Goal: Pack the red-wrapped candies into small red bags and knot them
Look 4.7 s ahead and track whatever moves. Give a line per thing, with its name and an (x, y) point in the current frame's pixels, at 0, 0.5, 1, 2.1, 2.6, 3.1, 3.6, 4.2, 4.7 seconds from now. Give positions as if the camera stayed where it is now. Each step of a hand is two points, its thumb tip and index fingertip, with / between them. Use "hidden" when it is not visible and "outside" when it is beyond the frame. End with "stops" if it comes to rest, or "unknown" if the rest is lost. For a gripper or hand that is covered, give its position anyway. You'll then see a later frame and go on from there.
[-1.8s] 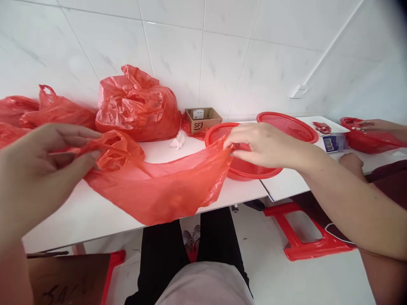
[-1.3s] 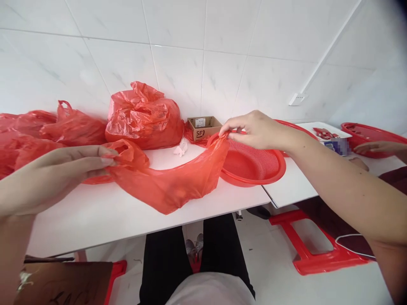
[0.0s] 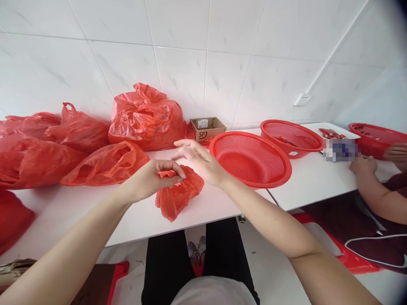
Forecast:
small red plastic bag: (178, 193) (181, 199) (187, 187) (192, 197) (194, 194) (194, 192) (196, 194) (191, 207) (185, 203)
left hand: (180, 178)/(182, 179) (171, 172)/(177, 166) (170, 195)/(174, 192) (183, 188)/(185, 190) (185, 188)/(195, 191) (195, 188)/(186, 177) (188, 200)/(189, 197) (189, 184)/(187, 195) (185, 177)/(185, 192)
right hand: (184, 152)/(176, 150) (181, 163)/(181, 172) (189, 157)/(189, 162) (195, 175)/(198, 180) (195, 166)/(198, 172) (186, 165)/(196, 171) (191, 150)/(205, 158) (180, 159)/(183, 164) (185, 168)/(179, 157)

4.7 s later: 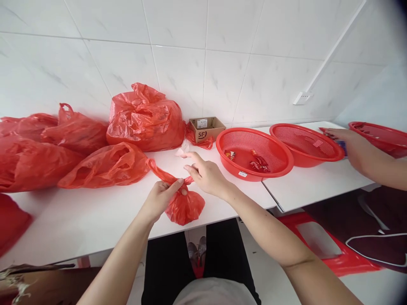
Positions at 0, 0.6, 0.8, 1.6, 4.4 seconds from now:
small red plastic bag: (184, 205) (185, 199) (182, 214) (175, 222) hidden
left hand: (184, 178)/(184, 193) (183, 191)/(182, 190) (174, 190)/(170, 188) (172, 203)/(177, 200) (33, 192)/(56, 190)
right hand: (184, 169)/(178, 158) (190, 186)/(184, 182) (182, 197)/(180, 202) (177, 203)/(179, 203) (143, 197)/(137, 189)

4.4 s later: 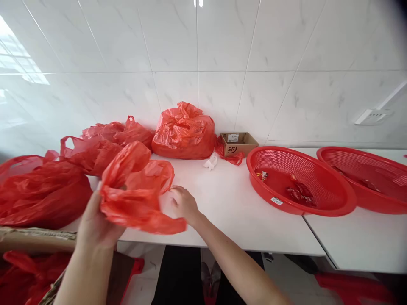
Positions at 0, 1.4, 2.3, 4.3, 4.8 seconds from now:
small red plastic bag: (137, 191) (224, 229) (186, 218) (236, 223) (231, 224)
dark red candy packet with yellow print: (261, 175) (261, 175) (261, 175) hidden (251, 192)
left hand: (107, 178)/(119, 180) (192, 195)/(188, 200) (152, 201)/(149, 192) (197, 214)/(204, 204) unknown

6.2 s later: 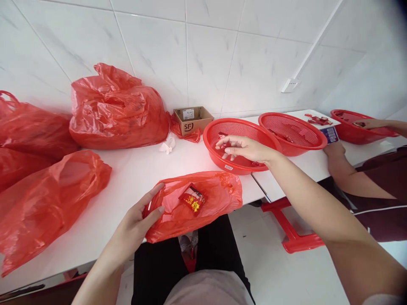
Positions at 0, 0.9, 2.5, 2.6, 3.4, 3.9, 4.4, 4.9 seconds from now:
small red plastic bag: (193, 205) (190, 210) (185, 207) (186, 207) (185, 209) (186, 207) (188, 205) (185, 208)
red plastic colander basket: (242, 145) (242, 145) (242, 145) (242, 145) (242, 145) (242, 145) (242, 146) (235, 151)
red candy packet with gold lettering: hidden hidden hidden hidden (185, 193) (181, 215) stops
small red-wrapped candy: hidden hidden hidden hidden (247, 151) (247, 147) (225, 155) (191, 166)
left hand: (164, 204)/(161, 183) (160, 208)/(156, 186) (157, 209)/(153, 187) (157, 209)/(153, 187) (159, 207)/(154, 186) (157, 209)/(153, 186) (158, 202)/(154, 184) (156, 202)/(150, 183)

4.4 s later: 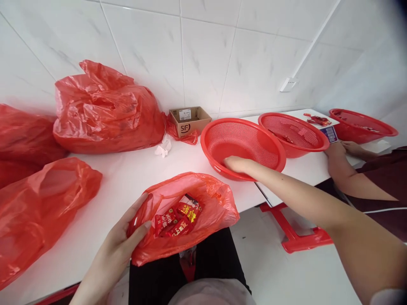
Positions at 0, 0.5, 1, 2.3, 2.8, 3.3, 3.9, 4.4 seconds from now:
small red plastic bag: (184, 216) (182, 220) (180, 224) (174, 228) outside (91, 292) (120, 261) (132, 248)
red plastic colander basket: (242, 149) (235, 155) stops
small red-wrapped candy: (224, 159) (188, 174) (177, 212) hidden hidden hidden hidden hidden
left hand: (151, 217)/(147, 193) (149, 217)/(143, 194) (141, 224)/(137, 199) (121, 232)/(123, 236) unknown
right hand: (221, 166)/(223, 171) (195, 173)/(192, 175) (233, 192)/(228, 190) (237, 196)/(233, 197) (202, 139)/(196, 119) (76, 205)/(60, 177) (114, 188)/(103, 186) (146, 169)/(152, 185)

